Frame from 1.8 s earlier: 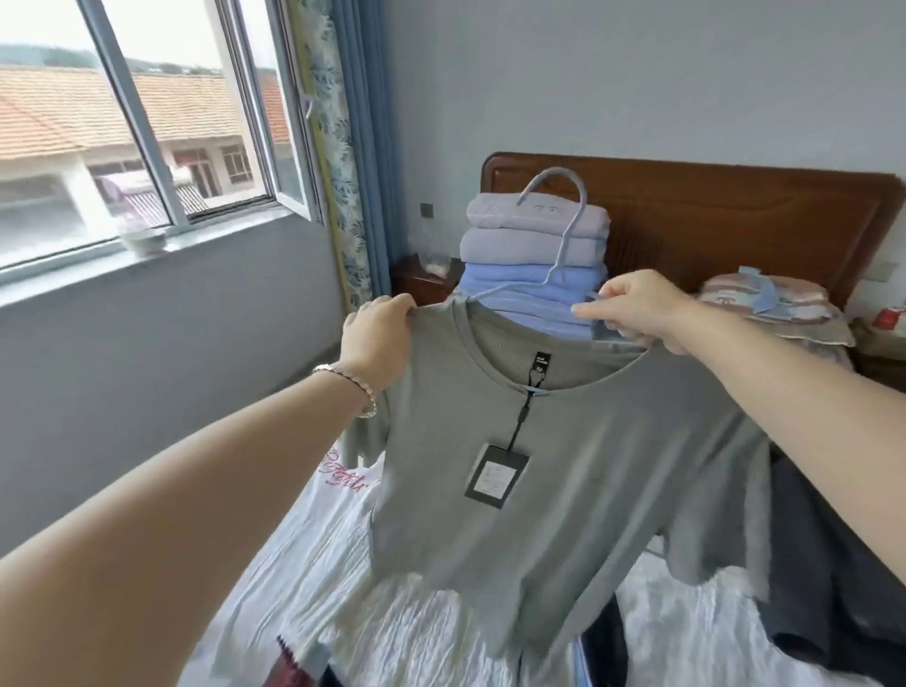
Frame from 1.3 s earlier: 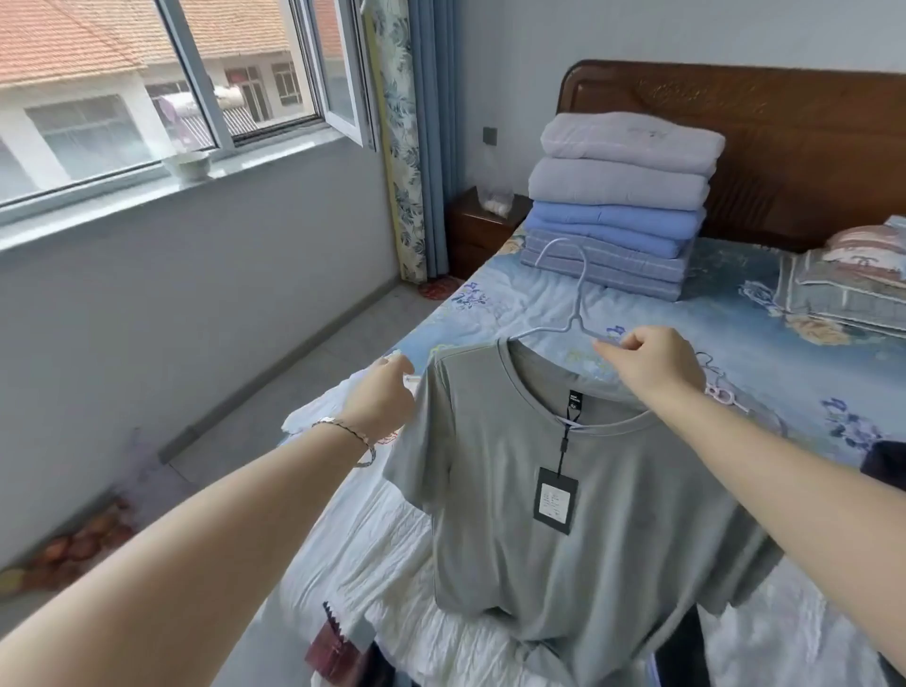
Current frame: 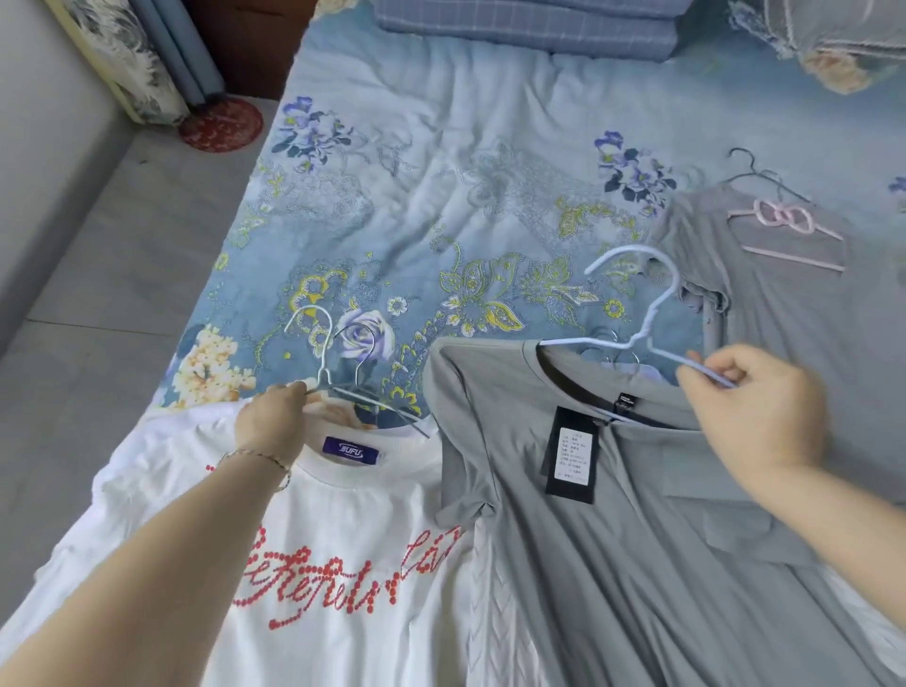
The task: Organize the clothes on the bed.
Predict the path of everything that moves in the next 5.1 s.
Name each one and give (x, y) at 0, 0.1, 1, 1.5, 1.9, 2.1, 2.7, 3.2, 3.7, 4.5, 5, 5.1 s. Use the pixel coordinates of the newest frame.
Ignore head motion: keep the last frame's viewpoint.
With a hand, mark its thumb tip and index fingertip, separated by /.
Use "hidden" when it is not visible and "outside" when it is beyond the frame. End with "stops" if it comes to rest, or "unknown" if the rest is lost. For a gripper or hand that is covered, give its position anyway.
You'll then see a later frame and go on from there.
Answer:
gray T-shirt with black tag on blue hanger: (644, 545) (669, 558) hidden hidden hidden hidden hidden hidden outside (485, 425) hidden hidden
white T-shirt with red script on hangers: (333, 602) (320, 601) hidden hidden hidden hidden hidden hidden outside (186, 509) stops
right hand: (693, 358)/(696, 373) (726, 359)/(724, 369) unknown

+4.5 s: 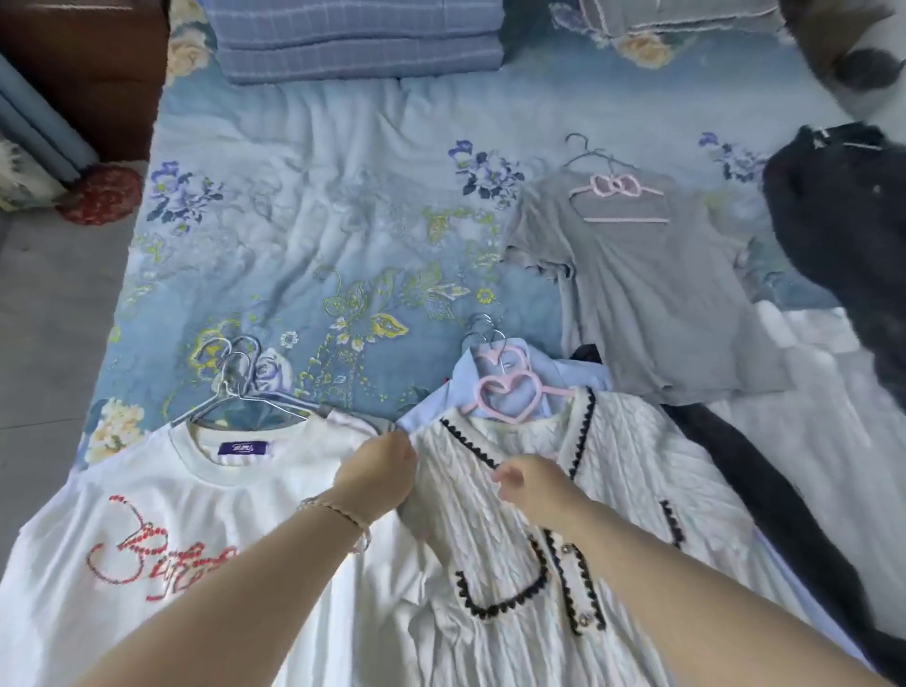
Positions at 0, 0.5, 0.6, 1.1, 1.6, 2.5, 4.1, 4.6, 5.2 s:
white button-up shirt on metal hanger: (828, 453) (828, 453) (828, 453) (828, 453) (828, 450) outside hidden outside (549, 536)
left hand: (403, 448)/(405, 467) (771, 458)/(777, 472) (798, 458)/(808, 472) (787, 353)/(791, 358) (786, 375)/(796, 377) outside unknown
right hand: (502, 480)/(491, 484) outside/(896, 498) outside (830, 326)/(815, 304) (862, 310)/(847, 312) outside unknown

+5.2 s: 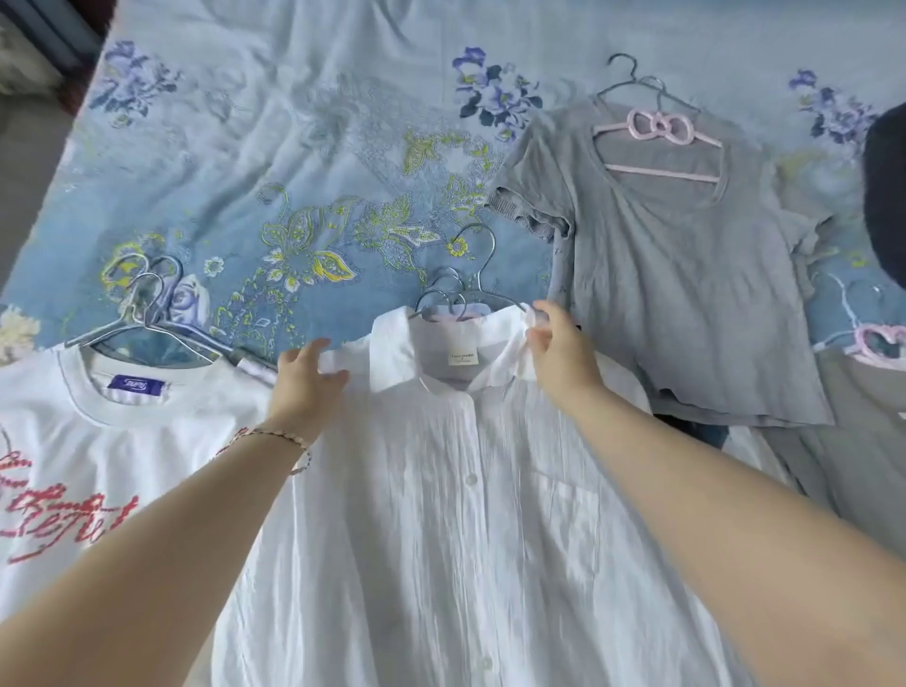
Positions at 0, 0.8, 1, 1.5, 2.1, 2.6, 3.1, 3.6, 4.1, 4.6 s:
olive-gray T-shirt on pink heart hanger: (849, 453) (849, 453) (849, 453) (849, 453) outside outside hidden hidden hidden hidden
left hand: (340, 370)/(330, 344) (605, 483)/(601, 501) (810, 523)/(839, 563) (871, 476)/(857, 481) (862, 457)/(875, 461) outside unknown
right hand: (530, 333)/(522, 319) (740, 513)/(711, 507) outside outside outside outside unknown

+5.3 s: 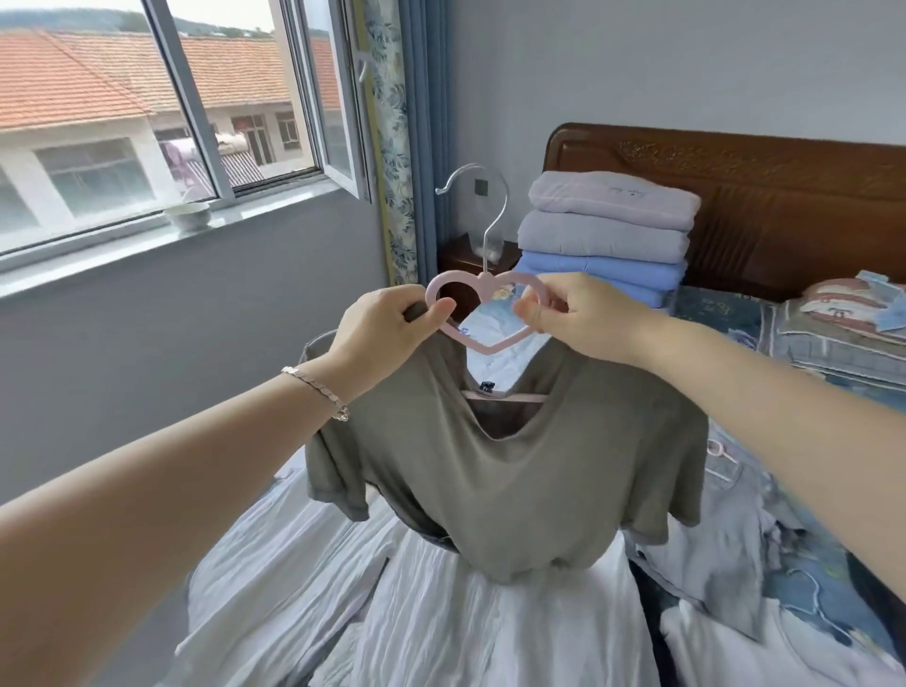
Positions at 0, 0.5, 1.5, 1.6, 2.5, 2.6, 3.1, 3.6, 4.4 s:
white T-shirt with red script on hangers: (255, 545) (255, 545) (375, 478) (378, 484) (343, 419) (322, 403) (284, 388) (326, 414) (238, 408)
olive-gray T-shirt on pink heart hanger: (517, 475) (436, 493) (450, 442) (452, 442) (459, 403) (461, 386) (446, 329) (472, 381) hidden
left hand: (445, 296)/(408, 328) (361, 264)/(347, 267) (400, 419)/(404, 411) (406, 418)/(410, 411) (345, 359)/(341, 368) (327, 337)/(321, 348) (285, 254)/(278, 285) (255, 234)/(278, 231) (313, 260)/(283, 270)
right hand: (507, 300)/(525, 328) (482, 228)/(491, 272) (500, 394)/(510, 405) (497, 398)/(507, 408) (537, 347)/(548, 361) (549, 318)/(557, 336) (504, 190)/(523, 214) (328, 225)/(345, 259) (383, 283)/(394, 266)

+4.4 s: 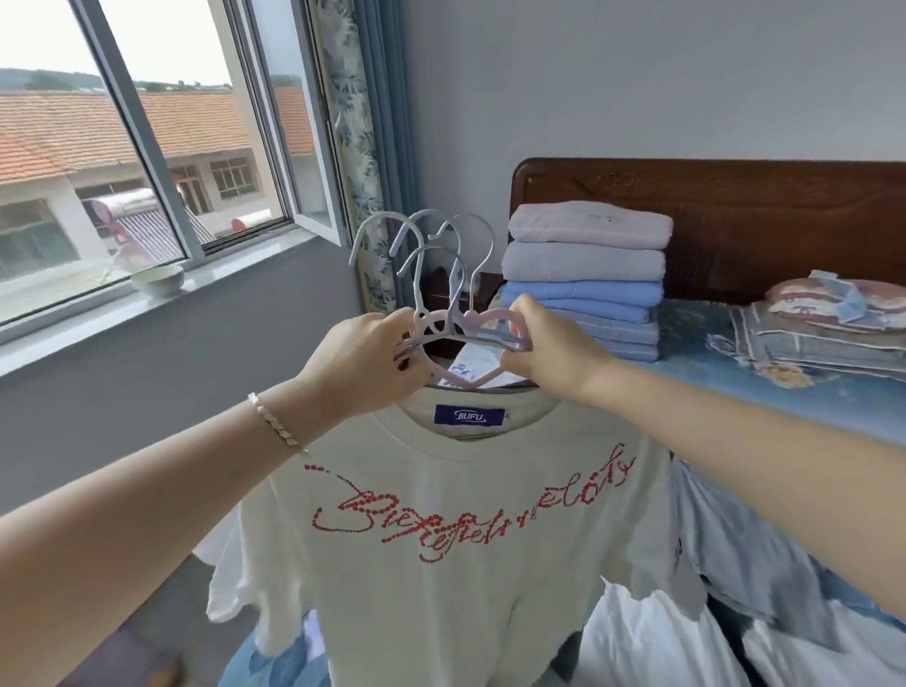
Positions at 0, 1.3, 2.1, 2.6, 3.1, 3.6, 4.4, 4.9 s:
white T-shirt with red script on hangers: (453, 545) (744, 604) (707, 617) (742, 601) (813, 579) outside hidden hidden
olive-gray T-shirt on pink heart hanger: hidden (848, 537) (818, 561) (859, 539) outside outside hidden hidden
white T-shirt with black lettering on blue hanger: (821, 652) (821, 652) outside outside outside hidden hidden hidden
left hand: (430, 337)/(402, 353) (750, 501)/(751, 507) (728, 508)/(726, 517) (744, 486)/(736, 503) (789, 402)/(770, 412) outside outside outside
right hand: (497, 352)/(511, 332) outside (878, 634)/(899, 631) outside outside outside outside outside

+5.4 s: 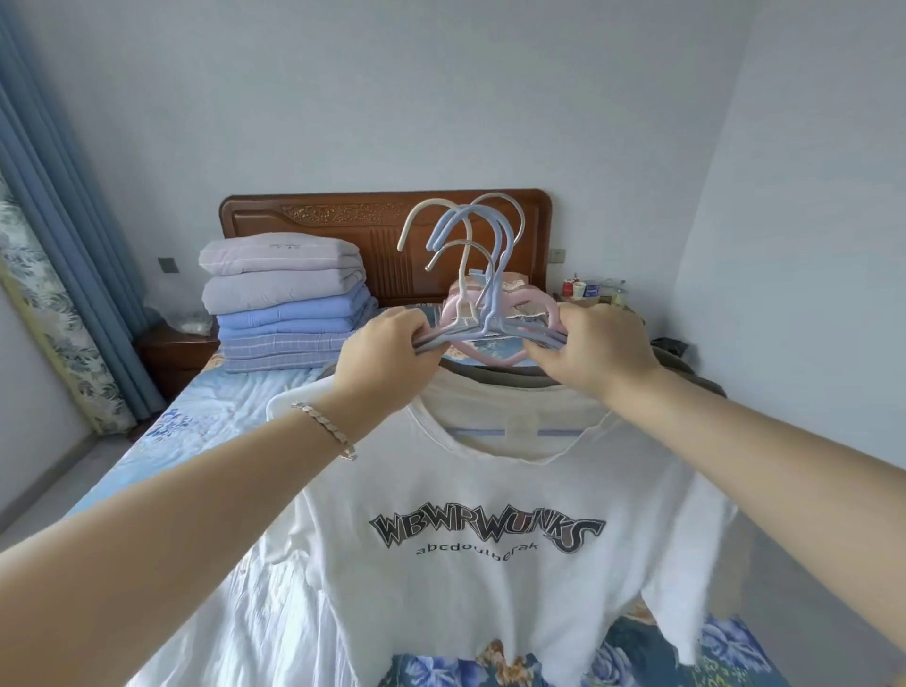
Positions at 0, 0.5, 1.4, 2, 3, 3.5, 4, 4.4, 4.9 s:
white T-shirt with black lettering on blue hanger: (488, 552) outside (485, 575) (477, 610) (479, 616) stops
left hand: (443, 329)/(419, 349) (447, 361)/(366, 409) (450, 470)/(440, 463) (421, 493)/(424, 482) (379, 515)/(392, 523) (402, 572)/(409, 581) (471, 527)/(477, 532) (459, 542)/(463, 543) (446, 548)/(451, 554)
right hand: (521, 330)/(551, 331) (551, 347)/(587, 356) (497, 449)/(513, 450) (477, 487)/(477, 477) (467, 509)/(471, 513) (515, 550)/(520, 557) (549, 513)/(544, 519) (512, 506)/(517, 491) (502, 508)/(507, 486)

